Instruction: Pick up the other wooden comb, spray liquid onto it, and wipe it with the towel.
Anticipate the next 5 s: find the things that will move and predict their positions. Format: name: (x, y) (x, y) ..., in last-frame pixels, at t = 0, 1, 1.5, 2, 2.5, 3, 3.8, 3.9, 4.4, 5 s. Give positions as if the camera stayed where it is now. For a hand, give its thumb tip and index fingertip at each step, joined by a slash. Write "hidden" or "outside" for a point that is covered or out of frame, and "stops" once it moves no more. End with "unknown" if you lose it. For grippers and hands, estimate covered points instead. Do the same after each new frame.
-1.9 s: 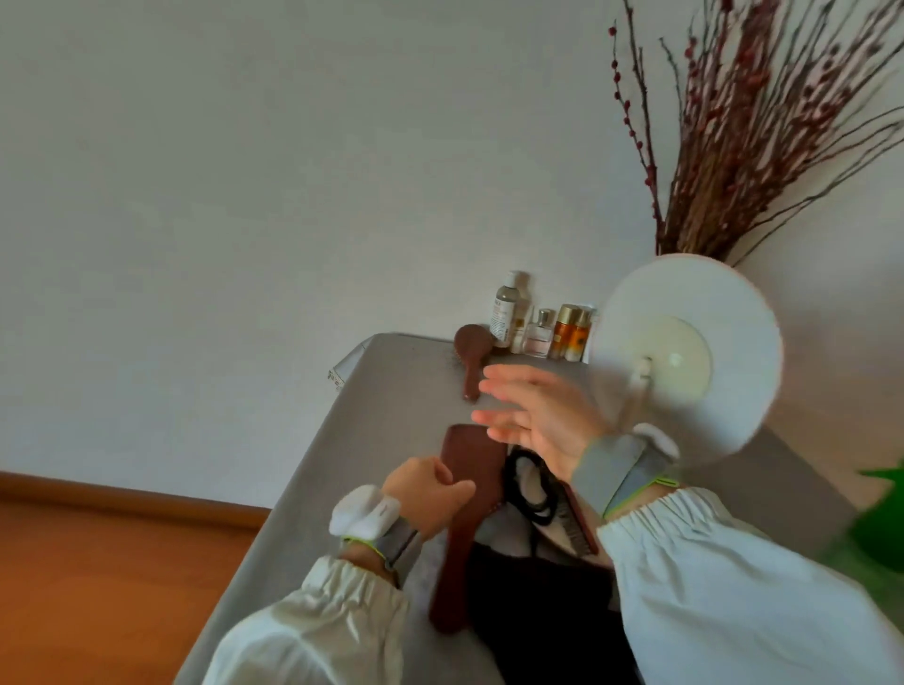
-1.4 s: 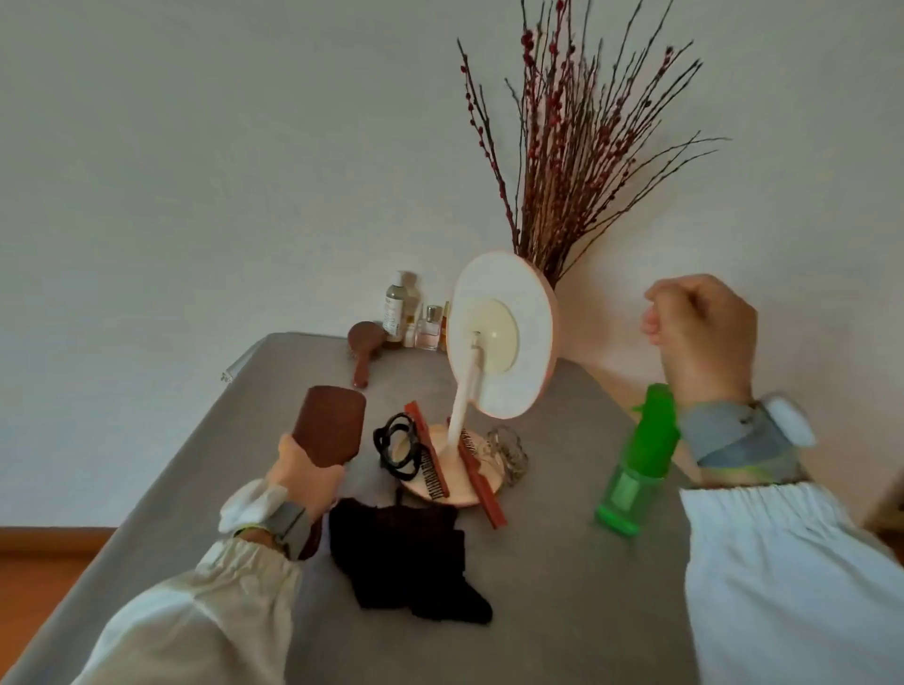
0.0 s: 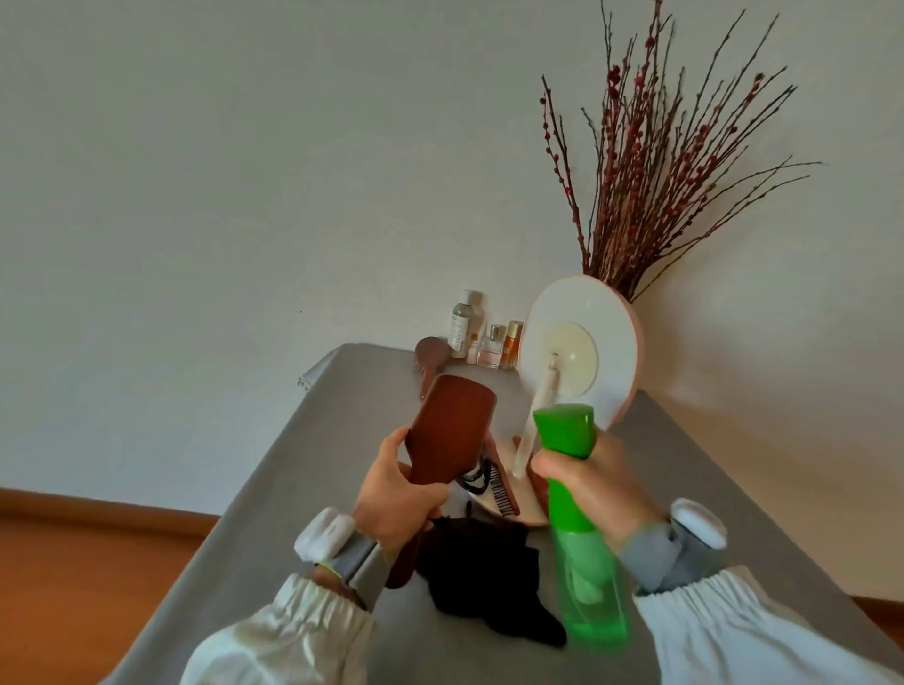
large wooden paddle hairbrush: (438, 459) (461, 467) (463, 454) (448, 452) (417, 442) (421, 430) (474, 435) (470, 443) (427, 450) (379, 443)
green spray bottle: (579, 523) (605, 528) (639, 522) (659, 488) stops
dark brown towel: (484, 576) (484, 576) (484, 576) (484, 576) (484, 576) (434, 560) (423, 488) (457, 444) (462, 425) (465, 575)
left hand: (447, 490)/(406, 423) (451, 467)/(484, 490) (461, 451)/(489, 465) (445, 444)/(479, 458) (404, 435)/(440, 442) (414, 446)/(451, 455) (441, 473)/(445, 456) (444, 485)/(451, 443) (433, 487)/(408, 406) (411, 459)/(404, 458)
right hand: (533, 469)/(540, 461) (557, 478)/(563, 477) (589, 467)/(598, 449) (639, 423)/(685, 405) (489, 522)/(514, 526) (412, 473)/(399, 458) (409, 448)/(403, 416) (451, 398)/(454, 369) (460, 395)/(460, 358) (453, 488)/(453, 468)

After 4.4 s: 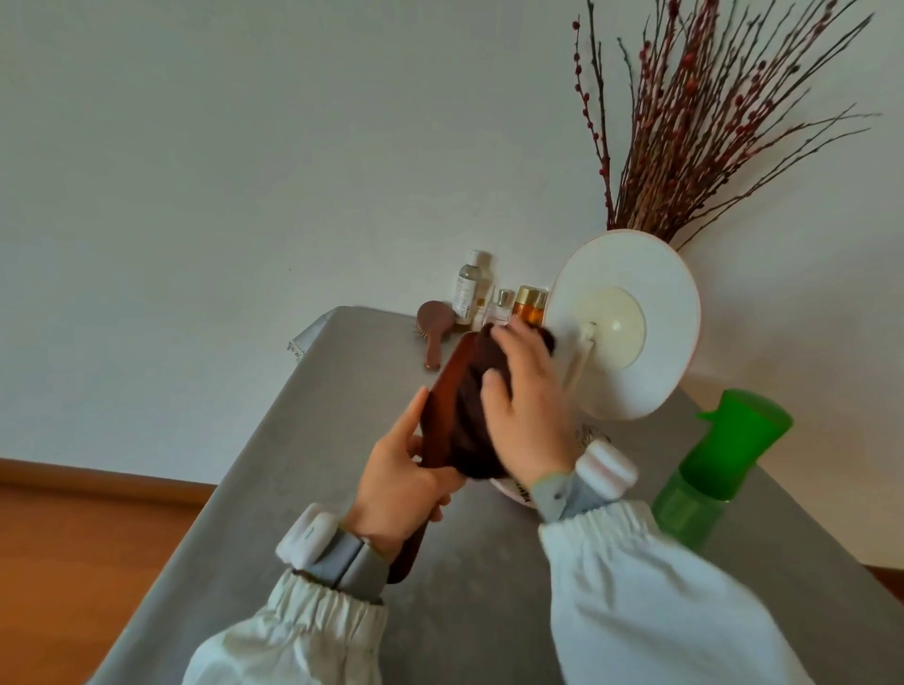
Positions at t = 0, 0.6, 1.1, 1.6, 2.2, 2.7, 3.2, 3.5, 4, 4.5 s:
large wooden paddle hairbrush: (445, 431) (392, 423) (419, 420) (437, 420) (447, 456) (457, 472) (467, 521) (449, 492) (459, 499) (475, 509)
dark brown towel: (483, 403) (486, 568) (485, 556) (480, 564) (492, 535) (499, 541) (511, 559) (501, 545) (507, 548) (523, 559)
left hand: (457, 476)/(426, 381) (432, 444)/(424, 443) (465, 480)/(461, 471) (412, 391)/(487, 471) (453, 422)/(476, 439) (474, 446)/(475, 421) (482, 447)/(479, 418) (445, 418)/(434, 388) (451, 425)/(444, 394) (452, 428)/(445, 399)
right hand: (490, 370)/(489, 326) (480, 476)/(479, 454) (477, 467)/(470, 464) (453, 462)/(437, 459) (527, 417)/(492, 426) (508, 454)/(500, 444) (530, 424)/(514, 421) (503, 438)/(489, 454) (495, 454)/(478, 416) (503, 443)/(514, 481)

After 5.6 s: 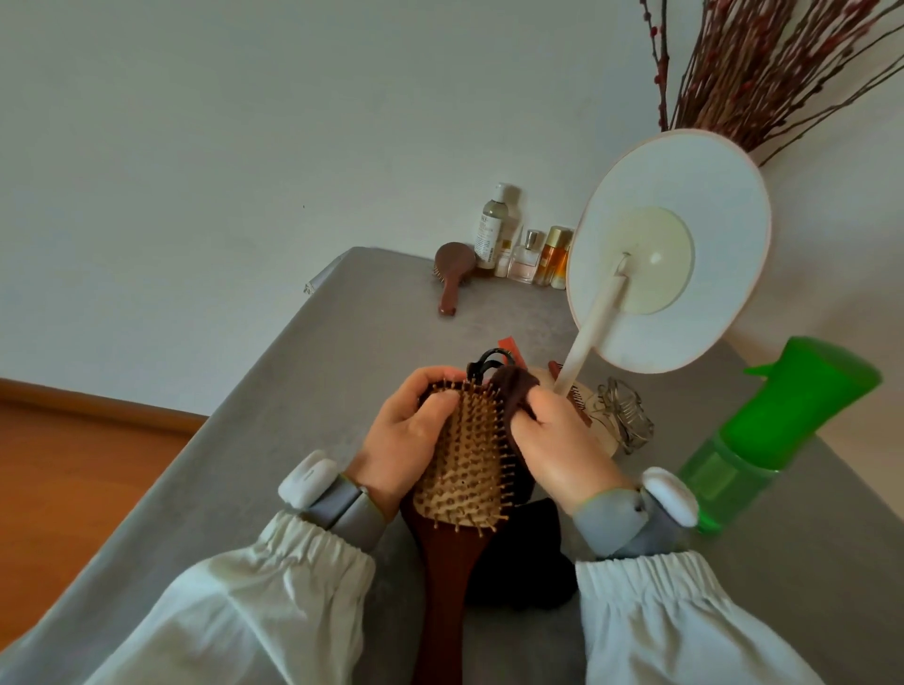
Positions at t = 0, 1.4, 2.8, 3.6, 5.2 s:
large wooden paddle hairbrush: (459, 506) (436, 455) (464, 499) (473, 525) (464, 510)
dark brown towel: (523, 523) (496, 496) (522, 532) (539, 524) (528, 498)
left hand: (453, 387)/(472, 375) (392, 347)/(407, 334) (471, 391)/(467, 372) (498, 406)/(491, 390) (466, 388)/(469, 383)
right hand: (499, 397)/(495, 419) (483, 383)/(470, 404) (491, 386)/(476, 392) (520, 368)/(502, 388) (531, 370)/(510, 372)

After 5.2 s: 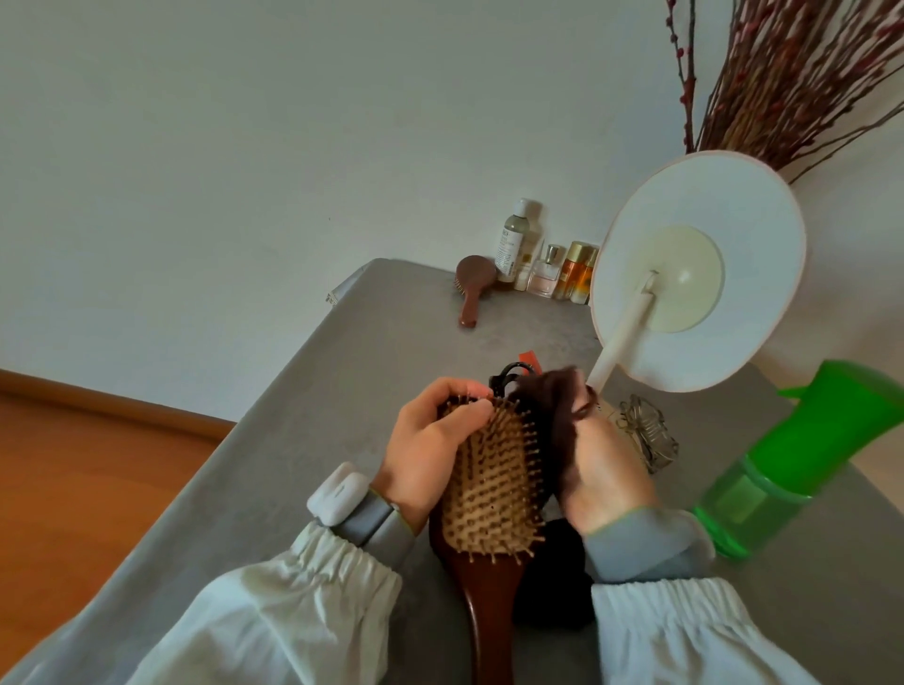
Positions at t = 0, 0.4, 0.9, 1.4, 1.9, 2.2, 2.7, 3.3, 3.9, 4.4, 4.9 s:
large wooden paddle hairbrush: (489, 525) (451, 495) (452, 501) (448, 504) (485, 534) (475, 501) (450, 474) (450, 448) (441, 451) (439, 453) (456, 466)
dark brown towel: (552, 516) (540, 503) (523, 512) (515, 525) (549, 536) (538, 527) (511, 526) (507, 513) (503, 497) (509, 500) (510, 520)
left hand: (493, 403)/(496, 398) (446, 374)/(453, 368) (449, 377)/(455, 371) (450, 382)/(457, 378) (490, 409)/(491, 385) (493, 405)/(490, 415) (451, 377)/(450, 384) (444, 362)/(447, 354) (377, 326)/(463, 344) (370, 330)/(462, 346) (410, 347)/(483, 364)
right hand: (556, 387)/(536, 388) (530, 414)/(501, 413) (496, 451)/(473, 427) (476, 454)/(453, 441) (514, 412)/(492, 408) (510, 412)/(493, 403) (468, 448)/(450, 413) (489, 428)/(472, 430) (488, 422)/(476, 401) (473, 442)/(460, 417) (485, 424)/(490, 428)

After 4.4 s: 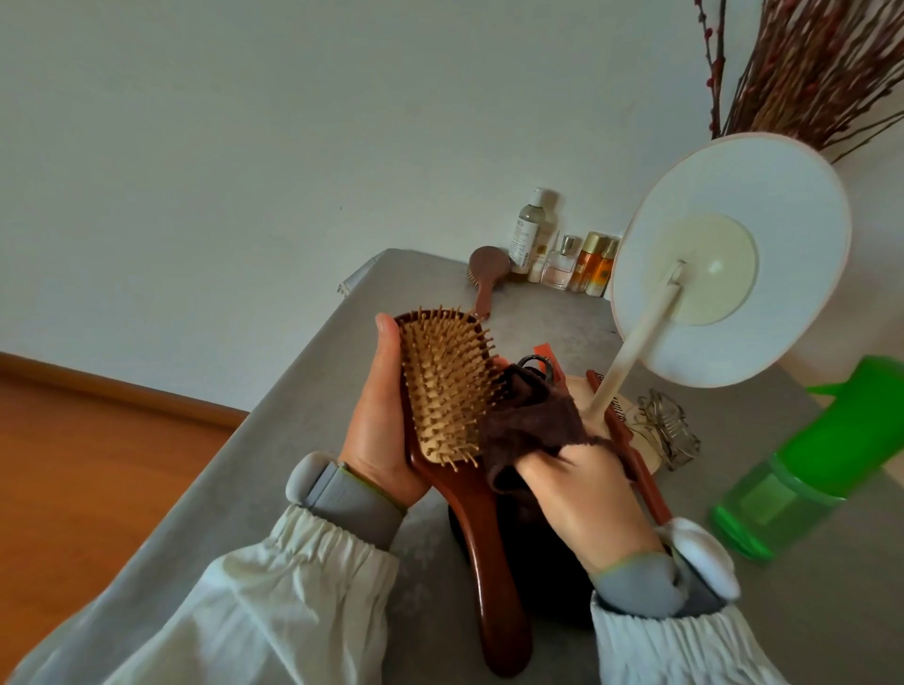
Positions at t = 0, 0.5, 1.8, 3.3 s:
large wooden paddle hairbrush: (456, 445) (474, 459) (511, 481) (491, 520)
dark brown towel: (530, 494) (529, 515) (568, 516) (580, 524)
left hand: (387, 317)/(480, 335) (428, 336)/(503, 355) (486, 349)/(556, 384) (499, 391)/(542, 433)
right hand: (492, 435)/(479, 408) (504, 417)/(509, 421) (545, 374)/(549, 417) (547, 379)/(526, 388)

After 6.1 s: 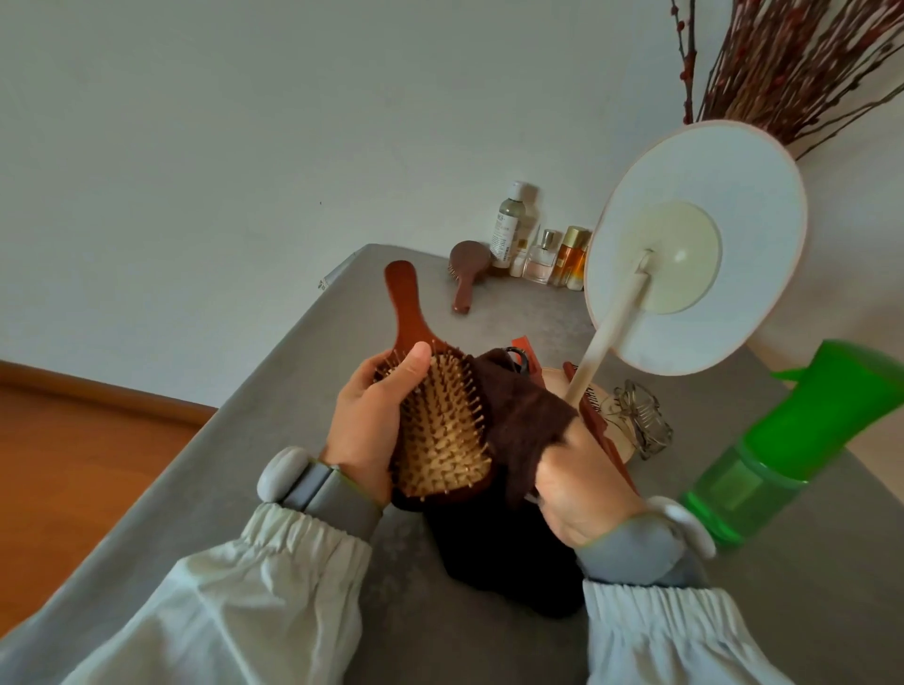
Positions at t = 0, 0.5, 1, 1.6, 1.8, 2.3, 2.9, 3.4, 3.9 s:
large wooden paddle hairbrush: (432, 393) (416, 380) (446, 403) (469, 419) (471, 424) (474, 428) (442, 409) (411, 382) (411, 377)
dark brown towel: (508, 494) (507, 499) (506, 503) (531, 510) (536, 516) (536, 518) (514, 500) (484, 496) (485, 489)
left hand: (433, 345)/(429, 356) (411, 334)/(400, 335) (453, 359)/(438, 346) (493, 385)/(473, 357) (499, 391)/(478, 358) (493, 391)/(479, 372) (453, 360)/(438, 356) (409, 341)/(405, 345) (410, 333)/(404, 335)

